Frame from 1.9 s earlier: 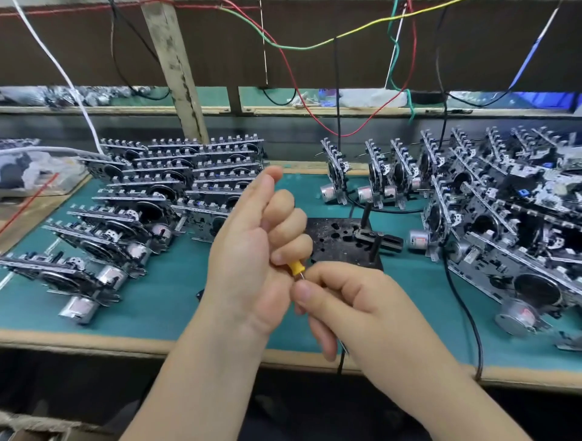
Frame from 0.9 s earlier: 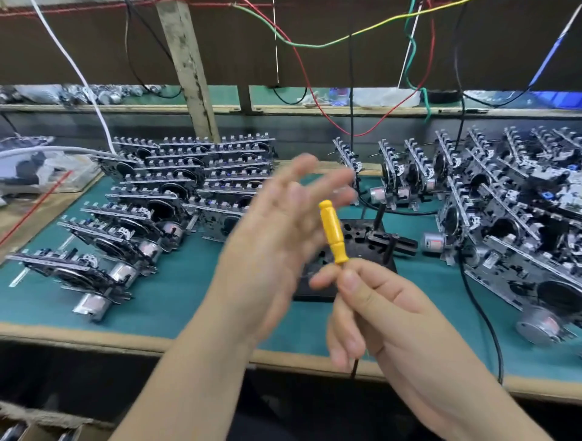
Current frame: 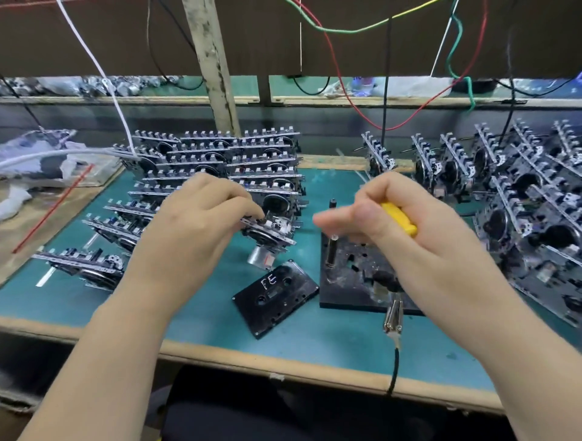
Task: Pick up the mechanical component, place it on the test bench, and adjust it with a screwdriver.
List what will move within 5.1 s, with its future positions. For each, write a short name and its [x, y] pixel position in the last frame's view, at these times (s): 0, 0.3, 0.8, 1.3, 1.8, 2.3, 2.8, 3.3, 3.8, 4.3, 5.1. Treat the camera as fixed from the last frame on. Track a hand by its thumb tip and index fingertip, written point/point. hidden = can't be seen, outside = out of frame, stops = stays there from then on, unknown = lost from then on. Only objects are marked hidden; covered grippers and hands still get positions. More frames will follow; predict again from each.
yellow-handled screwdriver: [398, 219] [386, 199] [405, 206] [436, 199] [435, 201] [467, 201] [467, 213] [468, 220] [467, 224] [472, 233] [520, 167]
metal cassette deck mechanism: [259, 234] [355, 229] [375, 224] [383, 225] [381, 226] [389, 230] stops
black cassette tape: [275, 297] [275, 297] [275, 297] [275, 297] [281, 286] [390, 200] [390, 207] [389, 206] [385, 206] stops
metal test probe with black cable: [394, 315] [394, 315] [394, 315] [394, 315] [394, 315] [394, 315] [394, 315] [394, 315] [394, 315] [394, 270] [394, 267]
left hand: [238, 214]/[252, 210] [337, 194]/[353, 191] [342, 255]/[343, 162] [341, 254]/[342, 173] [292, 316]/[278, 238] [380, 222]/[380, 206] [365, 245]/[390, 188] [366, 247]/[386, 217] [393, 298]/[385, 219] [397, 274]/[393, 227] [397, 263]/[385, 213]
right hand: [347, 198]/[356, 224] [343, 248]/[361, 204] [389, 256]/[398, 208] [425, 261]/[429, 198] [420, 264]/[426, 199] [430, 251]/[449, 204] [434, 207]/[458, 206] [434, 221]/[459, 214] [441, 228]/[459, 219] [446, 225]/[455, 225] [501, 165]/[491, 170]

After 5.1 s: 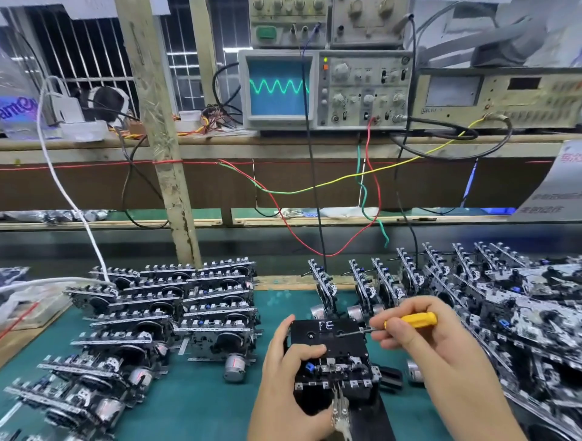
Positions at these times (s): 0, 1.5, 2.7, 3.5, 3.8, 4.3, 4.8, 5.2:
yellow-handled screwdriver: [406, 322] [343, 305] [335, 307] [341, 307] [331, 305] [385, 332] [382, 368] [384, 368]
metal test probe with black cable: [341, 411] [342, 407] [339, 409] [338, 409] [338, 412] [333, 406] [324, 397] [326, 394]
left hand: [346, 401]/[328, 348] [342, 403]/[329, 357] [350, 405]/[329, 351] [349, 406]/[329, 351] [355, 411]/[331, 353] [344, 399]/[326, 336] [322, 370]/[306, 314] [325, 352]/[337, 322]
right hand: [391, 324]/[391, 320] [340, 299]/[326, 277] [319, 301]/[325, 287] [327, 304]/[319, 278] [324, 295]/[304, 290] [367, 349]/[367, 347] [352, 388]/[352, 353] [353, 385]/[371, 364]

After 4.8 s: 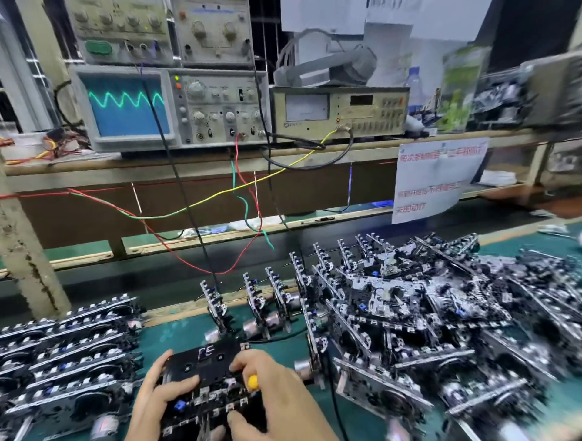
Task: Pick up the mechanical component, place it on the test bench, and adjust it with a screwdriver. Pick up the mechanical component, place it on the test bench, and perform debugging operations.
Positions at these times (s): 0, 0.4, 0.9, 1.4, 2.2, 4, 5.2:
metal cassette deck mechanism: [73, 406] [73, 406] [73, 406] [73, 406] [73, 406] [73, 406] [126, 401]
black cassette tape: [205, 366] [205, 366] [205, 366] [215, 362] outside outside outside
metal test probe with black cable: [206, 431] [204, 428] outside outside stops
left hand: [198, 402]/[188, 344] [209, 379]/[209, 348] [215, 437]/[215, 381] [218, 380]/[200, 361] outside unknown
right hand: [221, 414]/[225, 376] [223, 410]/[237, 384] [221, 404]/[236, 387] [221, 432]/[239, 364] [242, 411]/[232, 383] unknown

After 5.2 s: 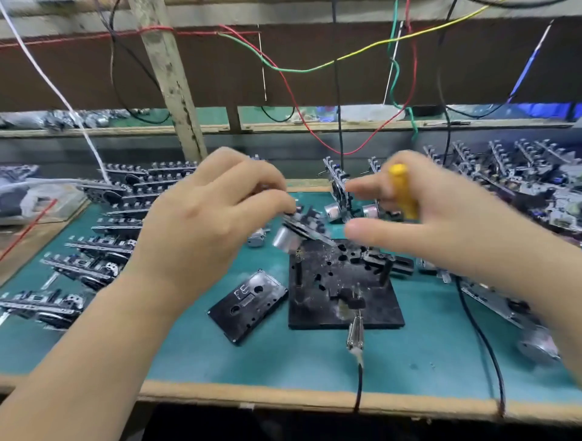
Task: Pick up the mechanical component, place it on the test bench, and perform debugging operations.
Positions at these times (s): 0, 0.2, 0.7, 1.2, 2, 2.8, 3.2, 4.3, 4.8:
yellow-handled screwdriver: hidden [353, 198] [367, 207] [378, 201] [382, 209] [410, 217] [414, 225] [415, 241] [415, 242]
metal cassette deck mechanism: [297, 225] [317, 224] [338, 237] [342, 245] [342, 246] [348, 253] stops
black cassette tape: [247, 306] [247, 306] [247, 306] [247, 306] [251, 299] [347, 227] stops

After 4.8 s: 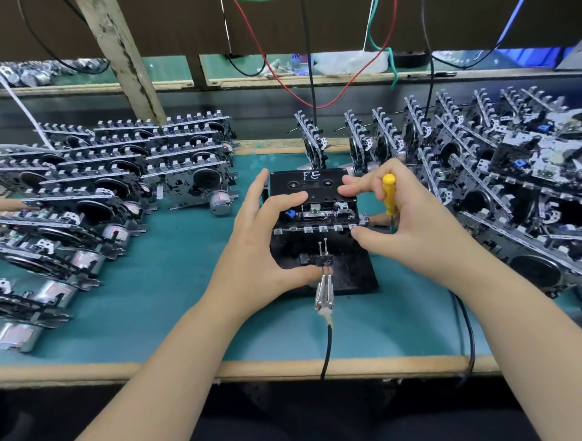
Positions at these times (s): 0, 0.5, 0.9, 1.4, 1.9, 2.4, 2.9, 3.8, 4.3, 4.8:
yellow-handled screwdriver: [390, 200] [390, 202] [401, 196] [376, 160] [378, 180] [363, 179] [388, 120] [388, 136] [443, 136] [393, 166]
black cassette tape: [311, 186] [310, 187] [311, 185] [310, 181] [311, 186] [311, 186] [289, 118] [315, 164] [365, 115] [316, 170]
left hand: [327, 276]/[312, 199] [326, 272]/[311, 198] [304, 277]/[310, 197] [277, 244]/[271, 158] [279, 244]/[272, 162] [286, 246]/[283, 160] [302, 143]/[283, 98] [273, 166]/[288, 137] [261, 196]/[263, 173] [249, 174]/[263, 157]
right hand: [355, 228]/[382, 201] [363, 234]/[380, 204] [372, 225]/[388, 197] [348, 230]/[369, 175] [349, 238]/[376, 192] [328, 233]/[362, 193] [324, 138]/[368, 124] [329, 167]/[374, 143] [407, 97]/[433, 126] [334, 178]/[384, 170]

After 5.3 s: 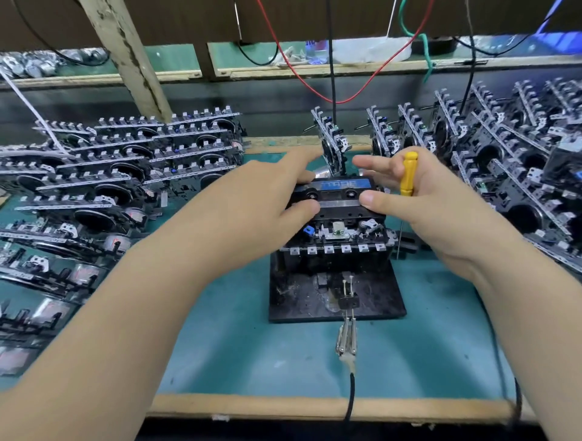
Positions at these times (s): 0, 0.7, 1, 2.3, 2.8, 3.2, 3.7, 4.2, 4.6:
yellow-handled screwdriver: [407, 180] [410, 192] [411, 193] [461, 239] [397, 145] [383, 147] [386, 146] [365, 140] [361, 142]
metal test probe with black cable: [346, 338] [346, 338] [345, 279] [346, 282] [347, 278] stops
left hand: [323, 207]/[329, 148] [337, 298]/[332, 219] [351, 271]/[337, 225] [362, 275]/[337, 213] [346, 268]/[335, 220] stops
right hand: [360, 201]/[392, 180] [364, 197]/[394, 188] [364, 197]/[391, 188] [430, 247]/[441, 237] [372, 160]/[382, 131] [362, 156]/[374, 130] [363, 154]/[377, 128] [340, 149]/[355, 112] [355, 138]/[333, 88]

